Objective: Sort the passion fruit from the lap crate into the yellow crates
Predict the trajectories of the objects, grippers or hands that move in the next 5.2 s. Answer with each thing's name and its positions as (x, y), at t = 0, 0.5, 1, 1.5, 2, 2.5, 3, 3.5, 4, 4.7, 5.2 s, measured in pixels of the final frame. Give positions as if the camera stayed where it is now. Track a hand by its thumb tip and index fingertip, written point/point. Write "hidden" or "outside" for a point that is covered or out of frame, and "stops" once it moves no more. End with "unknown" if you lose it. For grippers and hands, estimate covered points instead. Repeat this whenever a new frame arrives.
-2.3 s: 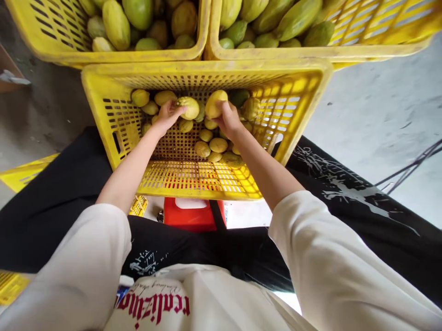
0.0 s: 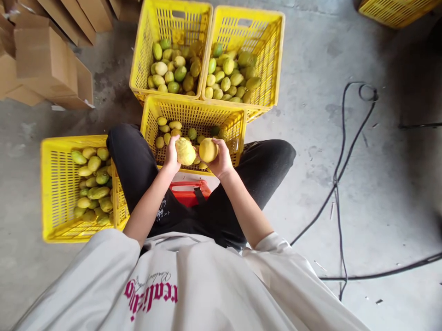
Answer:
left hand: (177, 123)/(184, 135) (179, 124)/(183, 135) (176, 127)/(182, 136) (179, 130)/(178, 138) (182, 138)/(188, 132) (183, 136)/(183, 140) (184, 139)/(187, 138) (181, 139)/(191, 138) (183, 137)/(188, 137) (181, 138)/(191, 138) (183, 134)/(187, 137)

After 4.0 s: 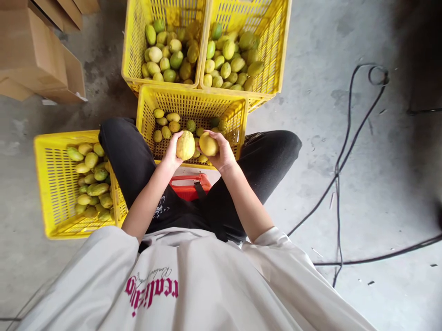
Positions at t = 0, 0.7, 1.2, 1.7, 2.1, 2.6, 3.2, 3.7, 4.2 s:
right hand: (205, 123)/(207, 130) (209, 121)/(206, 130) (209, 122)/(208, 132) (213, 122)/(208, 134) (213, 119)/(210, 134) (208, 119)/(210, 134) (205, 121)/(208, 135) (209, 120)/(211, 136) (210, 121)/(210, 136)

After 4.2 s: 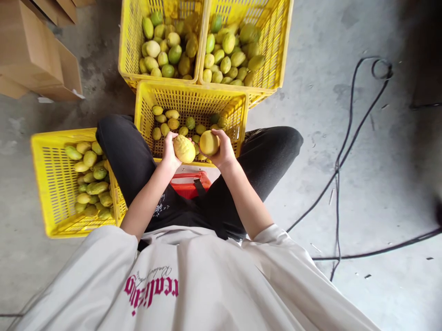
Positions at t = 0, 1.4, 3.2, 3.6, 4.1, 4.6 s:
left hand: (176, 126)/(179, 133) (178, 120)/(180, 129) (186, 125)/(191, 129) (187, 126)/(190, 130) (183, 129)/(189, 131) (185, 123)/(187, 129)

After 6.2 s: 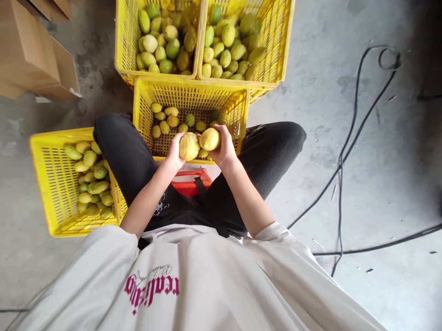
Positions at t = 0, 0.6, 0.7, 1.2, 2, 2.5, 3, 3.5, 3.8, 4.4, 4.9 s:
wrinkled yellow passion fruit: (189, 146) (190, 146) (191, 145) (189, 145) (190, 147) (191, 148) (187, 148) (185, 146) (182, 143) (162, 45) (162, 45)
smooth yellow passion fruit: (210, 139) (215, 137) (215, 137) (210, 138) (211, 137) (212, 138) (212, 140) (211, 139) (206, 147) (242, 62) (242, 62)
left hand: (187, 125)/(193, 129) (190, 125)/(189, 133) (188, 128)/(190, 131) (186, 124)/(189, 129) (186, 128)/(192, 128) (186, 128)/(190, 131) (186, 123)/(186, 132) (178, 134)/(184, 132) (176, 130)/(180, 126) (167, 116)/(170, 115) (183, 130)/(183, 125)
right hand: (213, 111)/(212, 127) (222, 113)/(216, 126) (222, 113)/(215, 127) (209, 113)/(211, 128) (212, 112)/(211, 127) (217, 110)/(213, 127) (213, 111)/(210, 129) (211, 117)/(212, 129) (210, 132)/(209, 132) (221, 124)/(220, 121) (199, 139)/(203, 133)

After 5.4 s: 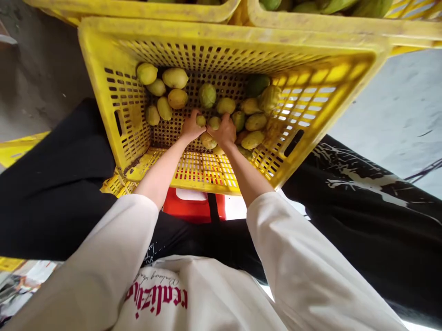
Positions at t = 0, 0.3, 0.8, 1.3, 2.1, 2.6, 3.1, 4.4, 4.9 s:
pale yellow-green passion fruit: (200, 120) (195, 119) (140, 138) (142, 141) (153, 150) (130, 131) (128, 137) hidden (136, 120)
dull green passion fruit: (214, 123) (219, 111) (265, 195) (278, 197) (274, 148) (291, 122) (284, 131) (286, 122) (275, 136)
left hand: (205, 120)/(197, 110) (192, 98)/(189, 99) (97, 60)/(140, 115) (95, 74)/(140, 95) (117, 66)/(147, 104) (55, 44)/(121, 91) (92, 62)/(125, 103) unknown
right hand: (206, 126)/(220, 120) (223, 98)/(213, 107) (244, 114)/(262, 109) (258, 131)/(276, 140) (272, 70)/(274, 103) (314, 43)/(293, 76) (305, 48)/(284, 83) (320, 52)/(281, 88) (266, 79)/(272, 97)

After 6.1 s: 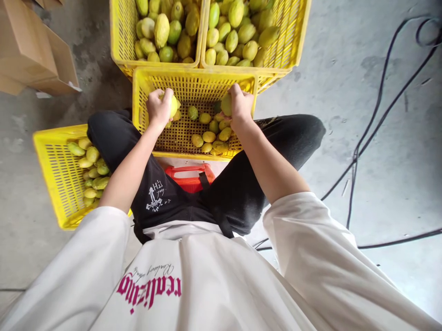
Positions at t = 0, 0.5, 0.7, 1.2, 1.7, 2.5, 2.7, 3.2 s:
dull green passion fruit: (227, 105) (226, 110) (225, 110) (221, 109) (222, 109) (224, 108) (221, 109) (221, 114)
left hand: (178, 75)/(169, 101) (167, 87)/(164, 100) (172, 78)/(163, 98) (166, 80)/(167, 95) (181, 87)/(177, 96) (173, 79)/(171, 99) (167, 80)/(167, 99) unknown
right hand: (221, 76)/(225, 94) (221, 92)/(224, 100) (217, 89)/(222, 101) (209, 85)/(220, 100) unknown

